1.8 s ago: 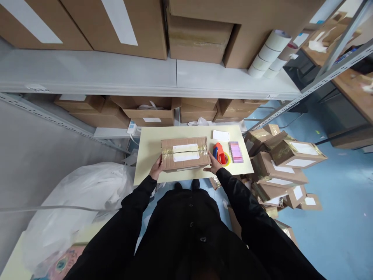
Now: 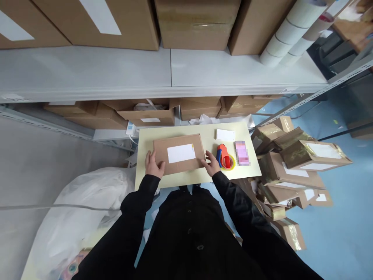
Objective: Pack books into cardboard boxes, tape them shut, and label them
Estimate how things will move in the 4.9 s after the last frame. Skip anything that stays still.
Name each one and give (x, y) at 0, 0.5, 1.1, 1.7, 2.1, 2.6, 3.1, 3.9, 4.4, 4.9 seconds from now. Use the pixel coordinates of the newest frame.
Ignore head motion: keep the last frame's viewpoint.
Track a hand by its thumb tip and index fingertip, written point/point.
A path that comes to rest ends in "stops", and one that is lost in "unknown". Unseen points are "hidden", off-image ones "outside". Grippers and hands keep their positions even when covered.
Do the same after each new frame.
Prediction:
flat cardboard box with white labels: (179, 154) (188, 149) (193, 148) (182, 157) (178, 160) (175, 159) (184, 155) (183, 159) (182, 161) (186, 149)
orange and blue tape dispenser: (224, 157) (224, 154) (223, 147) (226, 169) (214, 175) (210, 162) (207, 154) (220, 173) (221, 184) (215, 153)
left hand: (165, 161)/(155, 150) (199, 150)/(196, 133) (216, 137)/(209, 132) (199, 144)/(198, 143) (196, 149)/(196, 144) (193, 148)/(189, 143) (199, 140)/(198, 135) (194, 155)/(194, 148) (193, 154)/(186, 149) (200, 154)/(206, 140)
right hand: (203, 159)/(207, 152) (215, 163)/(218, 160) (232, 148)/(230, 156) (225, 163)/(225, 172) (214, 170)/(211, 174) (214, 157)/(209, 159) (212, 149)/(208, 150) (221, 166)/(220, 167) (222, 174)/(217, 172) (218, 143)/(215, 146)

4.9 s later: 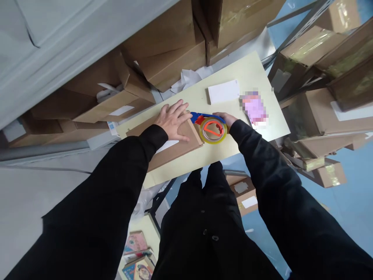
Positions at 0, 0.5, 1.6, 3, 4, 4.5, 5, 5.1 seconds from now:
flat cardboard box with white labels: (166, 142) (171, 144) (174, 150) (161, 133) (155, 157) (148, 166) (144, 195) (149, 196)
orange and blue tape dispenser: (211, 128) (210, 165) (220, 175) (217, 127) outside outside stops
left hand: (188, 141)/(192, 116) (189, 135)/(186, 114) (181, 127)/(172, 115) (192, 131)/(180, 114) (140, 154)/(123, 155) (139, 157)/(150, 155) (135, 176)/(156, 166) (136, 178)/(157, 167)
right hand: (213, 112)/(210, 117) (220, 155)/(215, 156) (227, 158)/(221, 162) (192, 112)/(200, 111) unknown

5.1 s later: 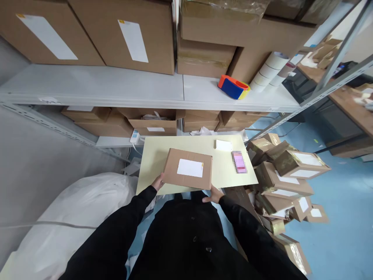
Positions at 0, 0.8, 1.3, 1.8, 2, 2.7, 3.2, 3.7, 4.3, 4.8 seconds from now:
flat cardboard box with white labels: (188, 170) (192, 157) stops
white adhesive label: (223, 145) (223, 145) (223, 145) (223, 145) (224, 144) (221, 136) (221, 139) (221, 139) (218, 133) (209, 137)
left hand: (163, 169)/(171, 172) (175, 155)/(175, 159) (193, 151)/(188, 144) (221, 147)/(219, 145) (222, 144)/(220, 143) (221, 130)/(223, 124) (225, 134)/(222, 137) (223, 133)/(220, 136) (220, 123)/(218, 127) (206, 147)/(201, 149)
right hand: (203, 195)/(202, 179) (210, 157)/(211, 159) (219, 153)/(217, 151) (224, 151)/(219, 148) (226, 150)/(222, 150) (228, 135)/(225, 138) (229, 136)/(226, 139) (228, 135)/(226, 139) (233, 130)/(229, 124) (216, 145)/(218, 129)

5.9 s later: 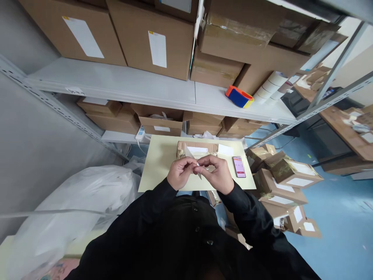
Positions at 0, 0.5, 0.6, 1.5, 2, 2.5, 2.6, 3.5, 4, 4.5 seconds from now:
white adhesive label: (193, 159) (191, 150) (195, 150) (208, 152) (204, 148) (210, 141) (211, 141) (200, 152) stops
left hand: (197, 165)/(196, 169) (190, 157)/(188, 162) (185, 150)/(184, 154) (169, 115)/(166, 118) (202, 156)/(203, 154) (211, 161)/(209, 155) (211, 158)/(209, 154) (189, 154)/(188, 156) (188, 154)/(185, 153) (197, 160)/(196, 150)
right hand: (194, 170)/(197, 166) (199, 157)/(200, 159) (204, 152)/(204, 155) (219, 155)/(218, 158) (209, 155)/(205, 152) (220, 159)/(209, 152) (222, 160)/(210, 152) (209, 153)/(209, 158) (208, 155)/(210, 158) (199, 160)/(203, 150)

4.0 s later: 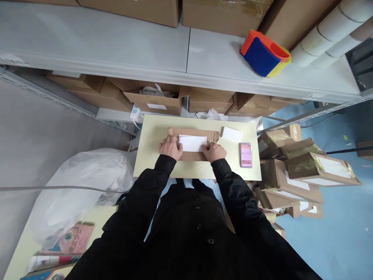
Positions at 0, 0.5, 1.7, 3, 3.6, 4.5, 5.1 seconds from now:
flat cardboard box with white labels: (192, 145) (192, 145) (212, 159) hidden hidden hidden hidden
white adhesive label: (193, 143) (194, 143) (213, 155) hidden hidden hidden hidden
blue illustrated children's book: (44, 275) (44, 275) (44, 275) (44, 275) (44, 275) (44, 275) outside
left hand: (179, 144)/(177, 142) (191, 152)/(191, 138) (188, 152)/(182, 150) (231, 160)/(222, 149) (75, 270)/(77, 256) outside outside
right hand: (205, 146)/(209, 149) (193, 152)/(200, 138) (250, 166)/(241, 164) (281, 179)/(281, 167) (120, 241)/(117, 234) outside/(63, 276) outside/(59, 265)

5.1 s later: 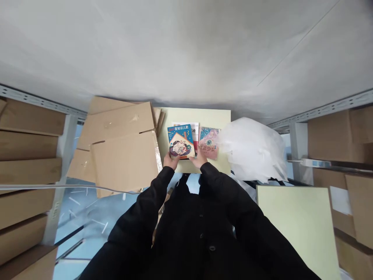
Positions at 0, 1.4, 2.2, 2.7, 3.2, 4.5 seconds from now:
blue illustrated children's book: (181, 142) (229, 204) outside outside outside outside
left hand: (181, 156)/(176, 152) (208, 206)/(212, 187) outside/(286, 279) outside outside outside
right hand: (187, 159)/(195, 144) (269, 220)/(264, 203) outside outside outside outside

